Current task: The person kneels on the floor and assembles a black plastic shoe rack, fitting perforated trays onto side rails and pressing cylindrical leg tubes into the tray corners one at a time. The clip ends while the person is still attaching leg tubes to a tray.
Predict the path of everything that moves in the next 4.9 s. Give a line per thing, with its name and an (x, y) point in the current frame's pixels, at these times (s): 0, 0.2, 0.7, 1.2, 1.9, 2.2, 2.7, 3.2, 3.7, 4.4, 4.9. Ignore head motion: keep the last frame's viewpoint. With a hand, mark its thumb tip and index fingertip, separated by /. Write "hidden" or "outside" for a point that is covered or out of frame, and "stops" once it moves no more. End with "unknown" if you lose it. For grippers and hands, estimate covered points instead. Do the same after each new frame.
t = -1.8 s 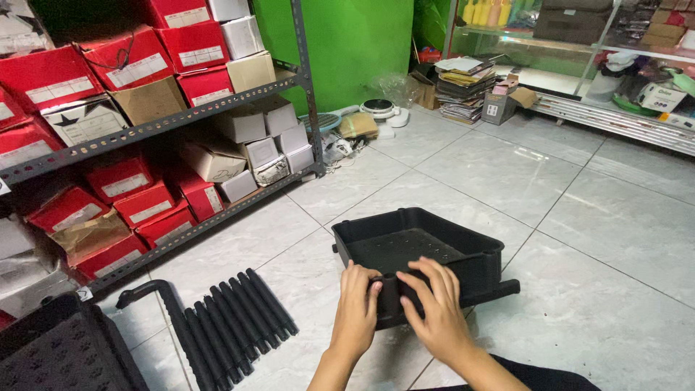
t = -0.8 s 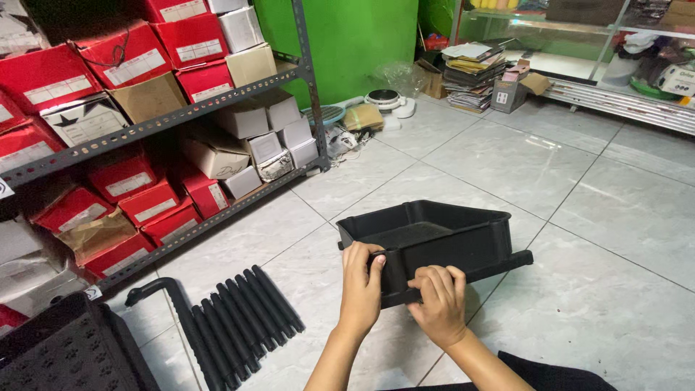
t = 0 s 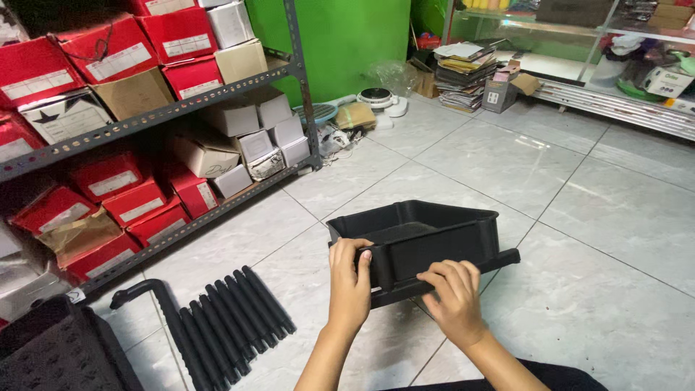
black perforated plastic tray: (413, 241) (410, 241) (405, 243) (397, 243) (380, 238) (380, 240) (380, 241) (380, 239) (378, 239) (393, 239) (404, 233)
black side rail with pegs: (440, 281) (432, 284) (415, 284) (399, 283) (383, 279) (382, 278) (382, 279) (382, 276) (382, 276) (395, 275) (415, 269)
left hand: (368, 252)/(371, 247) (368, 258)/(379, 239) (392, 248)/(392, 233) (389, 244)/(386, 232) (407, 238)/(406, 228) (406, 235)/(404, 224) (405, 233)/(404, 225) (405, 231)/(403, 222) (403, 232)/(402, 219) (348, 233)/(341, 227) (369, 233)/(361, 228)
right hand: (426, 290)/(423, 275) (416, 296)/(411, 280) (407, 296)/(403, 278) (428, 287)/(420, 271) (443, 285)/(454, 259) (444, 274)/(453, 258) (447, 270)/(455, 267) (442, 268)/(452, 265) (405, 286)/(404, 268) (416, 284)/(413, 264) (373, 287)/(374, 265)

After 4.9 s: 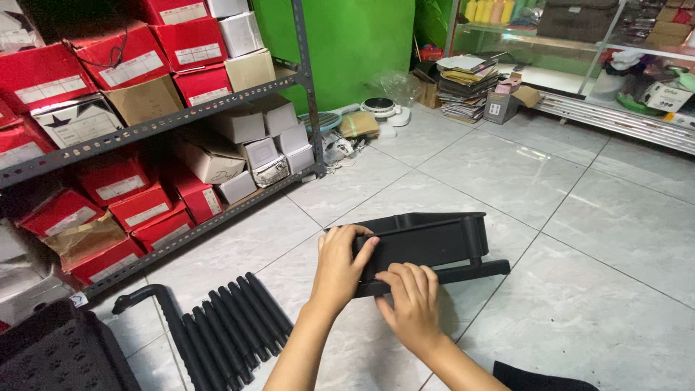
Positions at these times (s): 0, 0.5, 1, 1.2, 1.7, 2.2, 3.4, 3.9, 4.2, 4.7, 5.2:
black perforated plastic tray: (408, 242) (411, 237) (413, 237) (404, 242) (387, 258) (388, 270) (388, 270) (388, 270) (388, 270) (388, 270) (380, 272)
black side rail with pegs: (421, 279) (428, 280) (422, 288) (421, 291) (411, 302) (398, 304) (301, 287) (281, 300) (282, 300) (286, 305) (277, 305)
left hand: (376, 241)/(368, 237) (376, 231)/(367, 229) (375, 232)/(367, 229) (370, 245)/(361, 240) (366, 317)/(361, 303) (367, 347)/(368, 332) (318, 337)/(301, 308) (299, 331)/(285, 314) (290, 331)/(272, 309) (288, 337)/(266, 313) (314, 323)/(311, 299)
right hand: (378, 296)/(380, 274) (389, 280)/(393, 283) (375, 308)/(384, 278) (373, 313)/(376, 287) (385, 336)/(367, 323) (389, 341)/(373, 336) (301, 301)/(302, 275) (286, 310)/(284, 292) (288, 308)/(286, 293) (285, 308)/(285, 293) (318, 307)/(327, 271)

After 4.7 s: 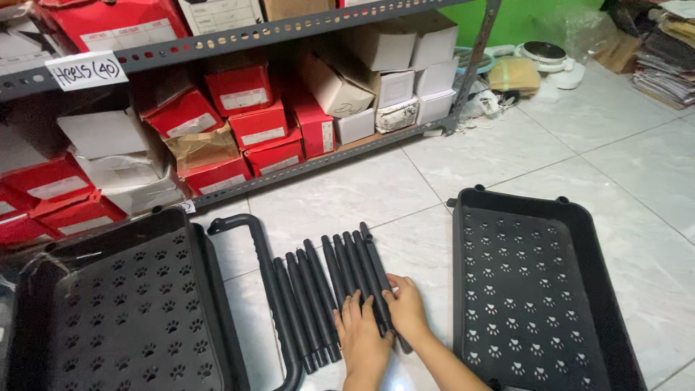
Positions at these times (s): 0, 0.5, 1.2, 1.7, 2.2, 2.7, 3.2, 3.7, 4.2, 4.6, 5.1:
black perforated plastic tray: (530, 295) (516, 293) (562, 314) (564, 313) (537, 303) (543, 293) (535, 286) (541, 289) (541, 281) stops
black side rail with pegs: hidden hidden hidden hidden hidden (457, 253) (445, 292) (452, 299) (466, 318) (497, 352) (502, 355)
left hand: (391, 334)/(369, 295) (429, 335)/(430, 304) (511, 356)/(526, 336) (529, 360)/(531, 345) (475, 307)/(481, 285) (483, 318)/(498, 307) (517, 371)/(533, 338) (471, 325)/(469, 312) (495, 362)/(500, 339) outside/(557, 373) (494, 344)/(499, 309)
right hand: (386, 292)/(388, 274) (438, 318)/(462, 279) outside/(531, 354) outside/(547, 366) (498, 347)/(505, 311) (536, 358)/(519, 321) (583, 369)/(551, 343) (481, 369)/(487, 336) (494, 375)/(519, 372) outside (523, 375)/(534, 336)

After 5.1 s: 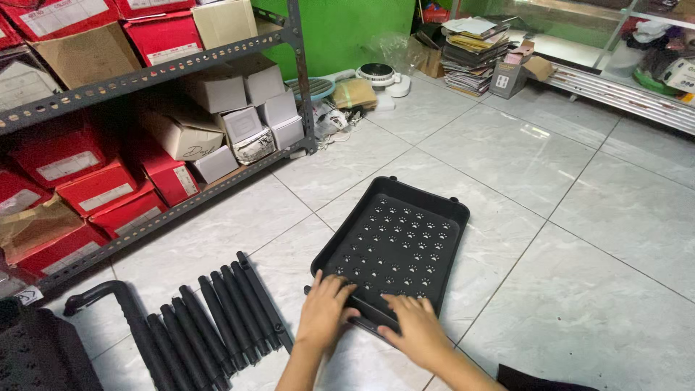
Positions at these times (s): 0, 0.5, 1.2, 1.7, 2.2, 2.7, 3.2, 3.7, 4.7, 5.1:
black perforated plastic tray: (393, 251) (382, 256) (393, 257) (407, 272) (418, 269) (422, 258) (421, 257) (420, 259) (422, 247) (422, 240)
black side rail with pegs: (364, 320) (371, 332) (397, 338) (424, 341) (436, 324) (440, 303) (440, 295) (442, 291) (445, 278) (450, 278)
left hand: (357, 314)/(354, 284) (356, 318)/(348, 308) (383, 310)/(377, 305) (368, 316)/(354, 296) (374, 291)/(354, 285) (373, 270)/(353, 270) (376, 261)/(355, 266) (376, 253)/(353, 262) (375, 236)/(346, 257) (380, 230)/(352, 250)
right hand: (380, 330)/(384, 295) (399, 330)/(385, 315) (397, 309)/(400, 306) (415, 296)/(418, 287) (404, 313)/(402, 284) (390, 322)/(391, 294) (394, 312)/(395, 295) (393, 308)/(398, 291) (392, 291)/(399, 280) (400, 282)/(407, 283)

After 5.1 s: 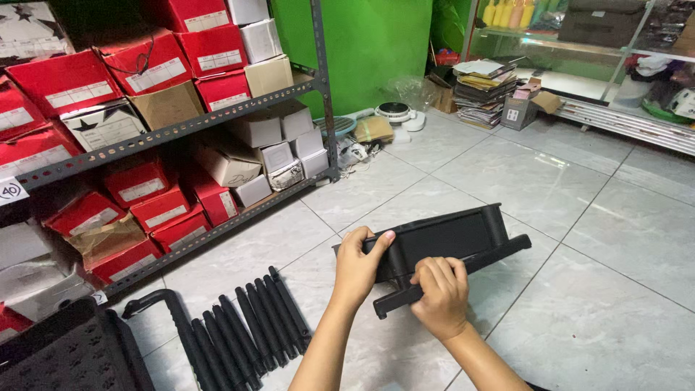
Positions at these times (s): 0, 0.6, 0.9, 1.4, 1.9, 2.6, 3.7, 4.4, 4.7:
black perforated plastic tray: (429, 243) (432, 245) (428, 249) (415, 255) (398, 255) (388, 256) (394, 252) (395, 256) (398, 251)
black side rail with pegs: (453, 275) (449, 273) (442, 279) (425, 289) (402, 289) (390, 289) (399, 287) stops
left hand: (394, 234)/(371, 251) (387, 232)/(366, 252) (394, 239)/(381, 231) (420, 251)/(411, 238) (423, 243)/(417, 233) (421, 240)/(416, 233) (426, 230)/(417, 231) (444, 239)/(417, 242) (444, 226)/(418, 235)
right hand: (412, 280)/(417, 279) (443, 282)/(442, 263) (437, 287)/(433, 271) (426, 299)/(421, 281) (430, 295)/(424, 277) (454, 283)/(464, 267) (461, 273)/(474, 257) (452, 282)/(475, 271) (453, 267)/(481, 268)

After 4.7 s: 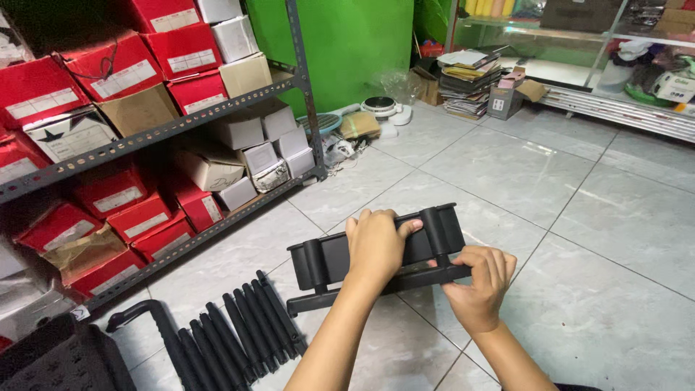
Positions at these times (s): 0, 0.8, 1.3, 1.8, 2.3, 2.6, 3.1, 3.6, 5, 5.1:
black perforated plastic tray: (376, 249) (380, 246) (388, 249) (394, 248) (402, 246) (401, 245) (399, 247) (392, 259) (386, 271) (386, 271)
black side rail with pegs: (382, 287) (381, 288) (393, 287) (398, 290) (405, 285) (408, 289) (403, 292) (414, 308) (361, 308) (350, 307)
left hand: (421, 221)/(396, 231) (427, 224)/(402, 226) (406, 233)/(397, 226) (357, 231)/(347, 233) (363, 231)/(354, 232) (364, 229)/(354, 232) (364, 231)/(354, 234) (359, 262)/(352, 262) (381, 338)/(357, 306) (369, 338)/(344, 304)
right hand: (431, 262)/(459, 262) (435, 292)/(446, 268) (419, 296)/(414, 277) (409, 298)/(407, 281) (382, 299)/(370, 278) (382, 302)/(369, 279) (380, 306)/(369, 286) (376, 325)/(370, 293) (348, 295)/(358, 276) (335, 294)/(346, 273)

